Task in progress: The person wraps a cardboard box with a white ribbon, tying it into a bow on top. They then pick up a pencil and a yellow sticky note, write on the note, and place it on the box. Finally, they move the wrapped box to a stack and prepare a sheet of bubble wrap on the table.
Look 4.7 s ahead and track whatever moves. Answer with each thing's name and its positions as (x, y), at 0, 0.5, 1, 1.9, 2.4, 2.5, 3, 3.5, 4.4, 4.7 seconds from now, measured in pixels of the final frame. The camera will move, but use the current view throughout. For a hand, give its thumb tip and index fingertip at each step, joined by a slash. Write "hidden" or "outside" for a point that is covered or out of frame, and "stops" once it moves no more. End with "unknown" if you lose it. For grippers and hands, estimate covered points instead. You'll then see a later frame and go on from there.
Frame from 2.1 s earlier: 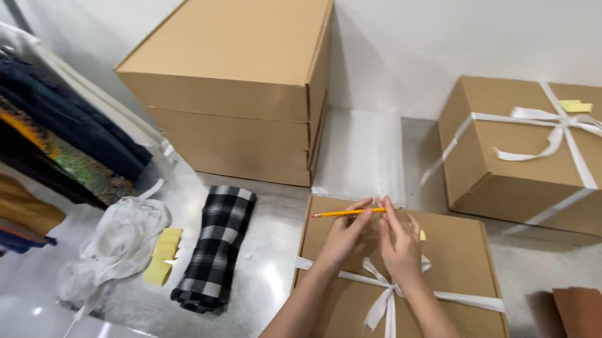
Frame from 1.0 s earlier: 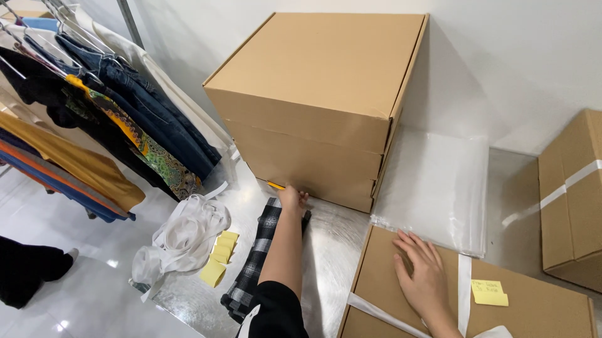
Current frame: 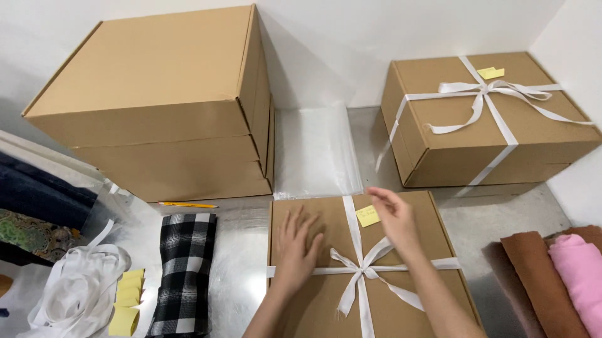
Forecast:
cardboard box with white ribbon bow: (363, 269) (367, 279) (366, 287) (395, 190) (498, 124) (492, 120) (475, 94) (488, 87) (503, 80) (503, 80)
left hand: (322, 237)/(318, 213) (293, 262)/(279, 240) (262, 319)/(285, 306) (266, 252)/(276, 215) (420, 157)/(409, 130) (430, 147)/(417, 123) (435, 131)/(402, 102) (452, 131)/(417, 103) (309, 230)/(309, 214) (307, 229)/(307, 213)
right hand: (373, 200)/(367, 190) (470, 281)/(457, 272) (493, 312)/(458, 313) (544, 254)/(532, 246) outside outside outside (534, 122)/(583, 116) (350, 201)/(359, 181) (352, 182)/(350, 187)

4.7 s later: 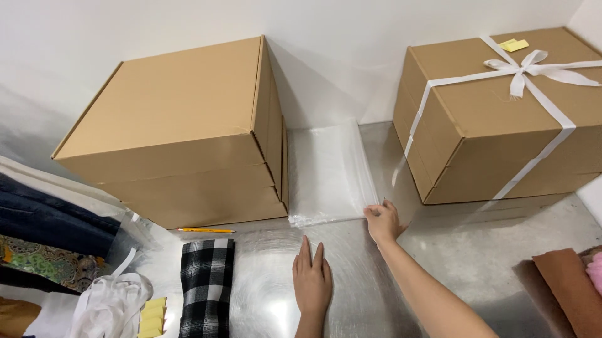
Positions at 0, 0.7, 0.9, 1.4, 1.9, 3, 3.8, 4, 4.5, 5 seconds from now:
clear plastic bag: (329, 176) (413, 265) (410, 256) (407, 253) (409, 263) (348, 240) (359, 259) (378, 274) (384, 288) (384, 290)
left hand: (322, 261)/(321, 245) (338, 278)/(341, 246) (344, 281)/(348, 257) (329, 273)/(338, 272) (349, 290)/(347, 291) (356, 234)/(354, 209) outside/(370, 319) outside outside outside
right hand: (366, 209)/(364, 213) (504, 274)/(501, 278) (485, 250)/(481, 247) (470, 244)/(492, 227) (495, 278)/(481, 269) (403, 280)/(413, 253) (463, 320)/(454, 326) outside outside outside

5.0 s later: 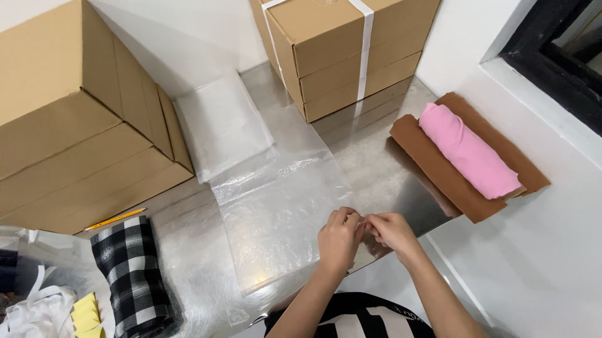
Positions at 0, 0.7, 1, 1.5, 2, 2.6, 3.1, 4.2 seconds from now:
clear plastic bag: (275, 188) (281, 190) (286, 190) (286, 188) (286, 185) (285, 183) (286, 160) (262, 162)
left hand: (360, 227)/(359, 224) (238, 286)/(236, 288) (281, 273)/(265, 258) (302, 274)/(292, 256) (288, 270)/(292, 251) (275, 226)/(270, 206) (242, 219)/(231, 195) (273, 234)/(260, 209)
right hand: (367, 218)/(368, 230) (374, 211)/(381, 217) (380, 196)/(383, 205) (389, 201)/(390, 209) (399, 199)/(398, 208) (274, 215)/(269, 192) (243, 159)/(233, 120) (315, 228)/(297, 212)

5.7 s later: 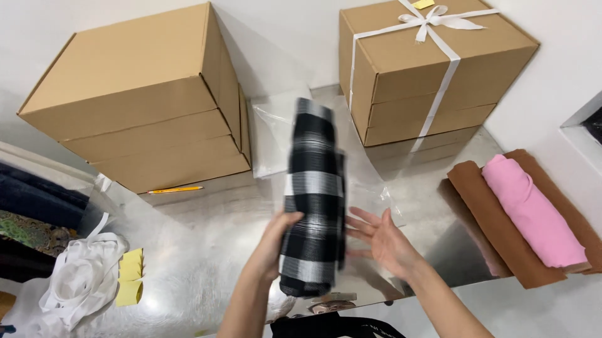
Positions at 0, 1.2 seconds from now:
clear plastic bag: (356, 178) (320, 172)
rolled black and white plaid cloth: (313, 202) (413, 261)
left hand: (304, 213)/(306, 203) (311, 232)/(313, 230)
right hand: (388, 206)/(350, 209) (405, 259)/(403, 229)

